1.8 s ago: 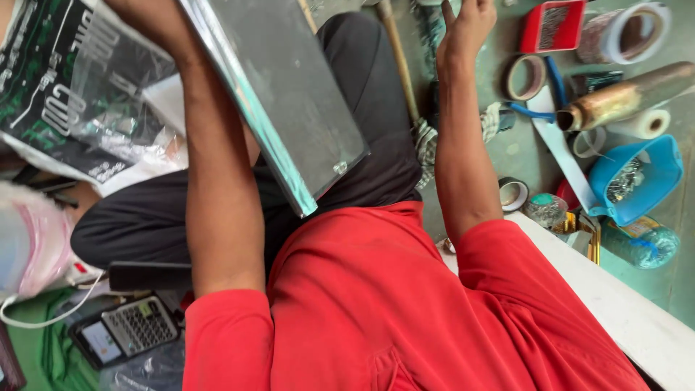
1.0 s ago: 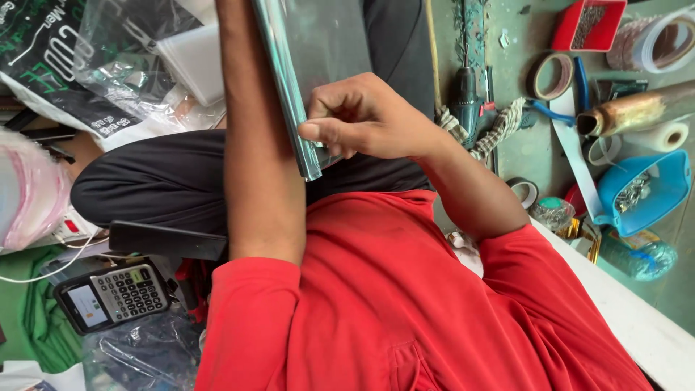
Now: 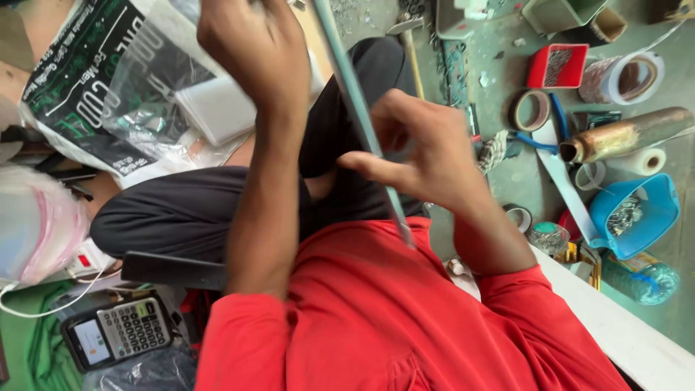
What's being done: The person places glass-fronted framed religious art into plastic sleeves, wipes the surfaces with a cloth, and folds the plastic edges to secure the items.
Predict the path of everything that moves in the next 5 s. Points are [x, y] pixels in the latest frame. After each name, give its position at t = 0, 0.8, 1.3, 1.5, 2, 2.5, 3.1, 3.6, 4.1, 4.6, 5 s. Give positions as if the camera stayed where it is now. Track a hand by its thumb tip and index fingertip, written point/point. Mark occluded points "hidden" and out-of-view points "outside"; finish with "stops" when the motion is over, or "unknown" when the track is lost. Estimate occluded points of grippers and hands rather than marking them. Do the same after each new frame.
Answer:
plastic-wrapped framed deity picture: [353, 103] [290, 147] [383, 161] [385, 159] [381, 158] [348, 146] [346, 152] [344, 171] [336, 169] [322, 146] [318, 145]
left hand: outside/[259, 6] [520, 143]/[493, 138] [497, 98]/[467, 97] [483, 115]/[463, 120] [459, 97]/[430, 53] [259, 104]/[266, 126] [411, 200]/[401, 148] [363, 224]/[388, 203] [352, 252]/[385, 228] [342, 236]/[372, 216] [340, 224]/[375, 222]
right hand: [343, 168]/[379, 138] [446, 163]/[462, 140] [510, 147]/[463, 144] [505, 152]/[470, 147] [439, 175]/[455, 158] [444, 169]/[467, 147] [411, 183]/[438, 147] [495, 112]/[461, 111] outside/[488, 5] [510, 24]/[522, 27] [376, 193]/[379, 205]

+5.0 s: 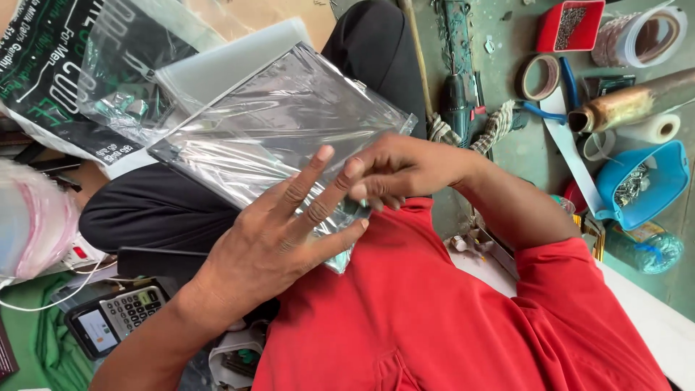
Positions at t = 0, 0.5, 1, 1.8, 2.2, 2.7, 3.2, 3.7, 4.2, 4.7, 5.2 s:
plastic-wrapped framed deity picture: [288, 141] [283, 136] [279, 128] [298, 125] [255, 147] [255, 139] [268, 130] [269, 148] [273, 149] [274, 143] [250, 135]
left hand: [317, 224]/[354, 221] [331, 231]/[358, 220] [323, 192]/[333, 178] [192, 40]/[212, 22] [185, 40]/[187, 38] [188, 33]/[193, 24] [200, 21]/[213, 21] [220, 18]/[233, 29] [211, 26]/[241, 34] [207, 14]/outside [157, 118]/[129, 66]
right hand: [355, 189]/[360, 201] [352, 210]/[364, 202] [380, 200]/[402, 166] [375, 185]/[392, 173] outside outside outside/[416, 12] [237, 70]/[274, 89] [270, 80]/[319, 77] [300, 113]/[343, 109] [443, 174]/[469, 150]

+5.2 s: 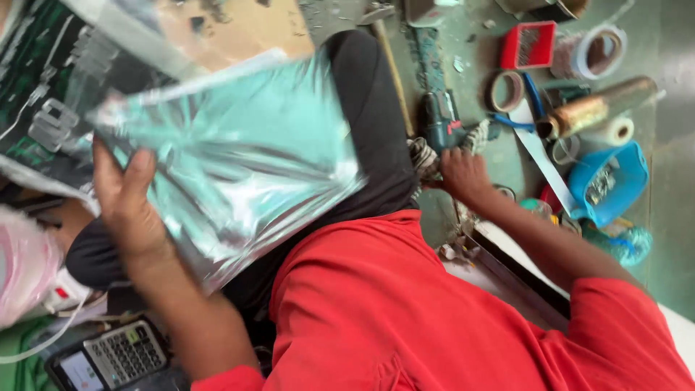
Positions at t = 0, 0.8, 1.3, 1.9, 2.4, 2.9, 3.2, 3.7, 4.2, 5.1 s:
plastic-wrapped framed deity picture: [239, 163] [262, 117] [267, 126] [322, 131] [289, 160] [304, 137] [275, 108] outside outside outside
checkered cloth: [445, 154] [244, 155] [325, 7] [371, 108] [338, 105] [409, 68] [436, 86] [384, 49] [381, 42] outside
left hand: [146, 151]/[115, 102] [202, 126]/[183, 93] [209, 121]/[176, 81] [272, 87]/[215, 37] [196, 157]/[236, 116] [243, 137]/[243, 111] [188, 122]/[183, 111] outside outside outside
right hand: [425, 190]/[448, 166] [273, 204]/[260, 173] [315, 53]/outside [388, 116]/[397, 75] [277, 107]/[271, 64] [419, 92]/[437, 70] [443, 83]/[448, 80] [382, 87]/[398, 64] [383, 80]/[398, 60] [395, 73]/[405, 24]

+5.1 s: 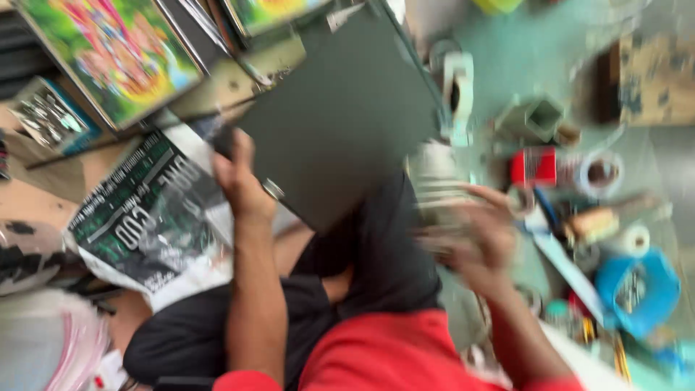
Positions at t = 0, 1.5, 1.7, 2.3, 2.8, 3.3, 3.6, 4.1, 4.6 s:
black-framed deity picture: [331, 119] [369, 207] [373, 203] [370, 209] [365, 215] [386, 204] [381, 205] [385, 211] [392, 224]
checkered cloth: [440, 201] [413, 255] [371, 244] [452, 175] [420, 184] [439, 187] [431, 193] [445, 201] [457, 218]
black smartphone: [185, 383] [185, 383] [185, 383] [185, 383] [185, 383] [33, 371] outside [66, 276] [66, 276]
stack of clear plastic sleeves: [223, 217] [223, 217] [223, 217] [223, 217] [223, 217] [223, 217] [223, 217] [223, 217] [248, 227]
left hand: [240, 134]/[233, 119] [295, 235]/[295, 215] [295, 233]/[299, 214] [302, 239]/[301, 221] [255, 312]/[218, 313] [70, 347]/outside [45, 246]/outside [211, 221]/[177, 207] [257, 236]/[252, 209]
right hand: [441, 237]/[447, 203] [411, 272]/[412, 251] [339, 274]/[328, 251] [436, 181]/[454, 163] [400, 190]/[423, 183] [420, 191]/[437, 194] [413, 191]/[431, 195] [432, 200]/[445, 204] [449, 216]/[458, 222]

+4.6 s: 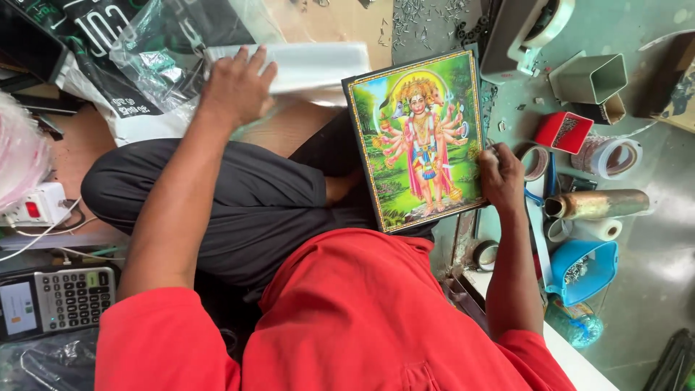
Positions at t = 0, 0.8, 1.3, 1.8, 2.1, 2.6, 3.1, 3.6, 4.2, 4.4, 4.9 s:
checkered cloth: [492, 154] [518, 168] stops
stack of clear plastic sleeves: [293, 71] [255, 46] [264, 47] stops
single clear plastic sleeve: hidden hidden hidden [236, 42] [210, 37] [141, 5] [292, 72] [430, 61] [455, 85] [462, 74] [513, 90]
left hand: [268, 98]/[273, 62] [274, 91]/[264, 78] [242, 58]/[234, 55] [208, 21]/[206, 28] outside outside outside [316, 112]/[339, 71] [385, 102]/[376, 108] [388, 98]/[379, 106] [406, 102]/[416, 89]
right hand: [489, 149]/[491, 158] [411, 103]/[422, 103] [279, 98]/[280, 78] [282, 73]/[283, 68] [247, 64]/[243, 43] [240, 46]/[236, 17] outside [500, 18]/[504, 13] [376, 133]/[400, 107] [377, 143]/[404, 119] [433, 130]/[442, 105]

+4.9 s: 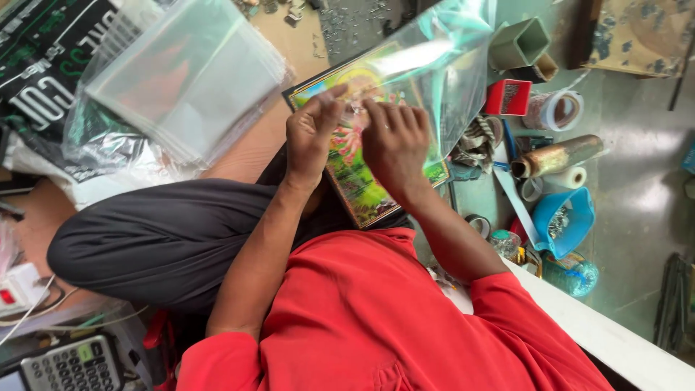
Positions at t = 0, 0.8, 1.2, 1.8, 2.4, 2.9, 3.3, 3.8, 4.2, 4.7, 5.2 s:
single clear plastic sleeve: [429, 71] [518, 137] [549, 119] [460, 168] [491, 95] [485, 94] [481, 88] [448, 49] [394, 2] [361, 1] [350, 18]
left hand: [338, 103]/[344, 89] [465, 109]/[465, 106] [478, 100]/[509, 74] [479, 111]/[467, 45] [487, 58]/[481, 62] [476, 60]/[459, 71] [484, 109]/[484, 41] [424, 64]/[454, 10] [347, 8]/[341, 6] [301, 48]/[301, 43] [305, 72]/[303, 67]
right hand: [369, 123]/[370, 98] [539, 116]/[527, 123] [473, 126]/[487, 121] [489, 119]/[492, 107] [512, 125]/[510, 96] [492, 133]/[486, 100] [466, 148]/[464, 125] [451, 113]/[445, 93] [459, 45]/[456, 43] [416, 30]/[416, 28] [418, 54]/[415, 44]

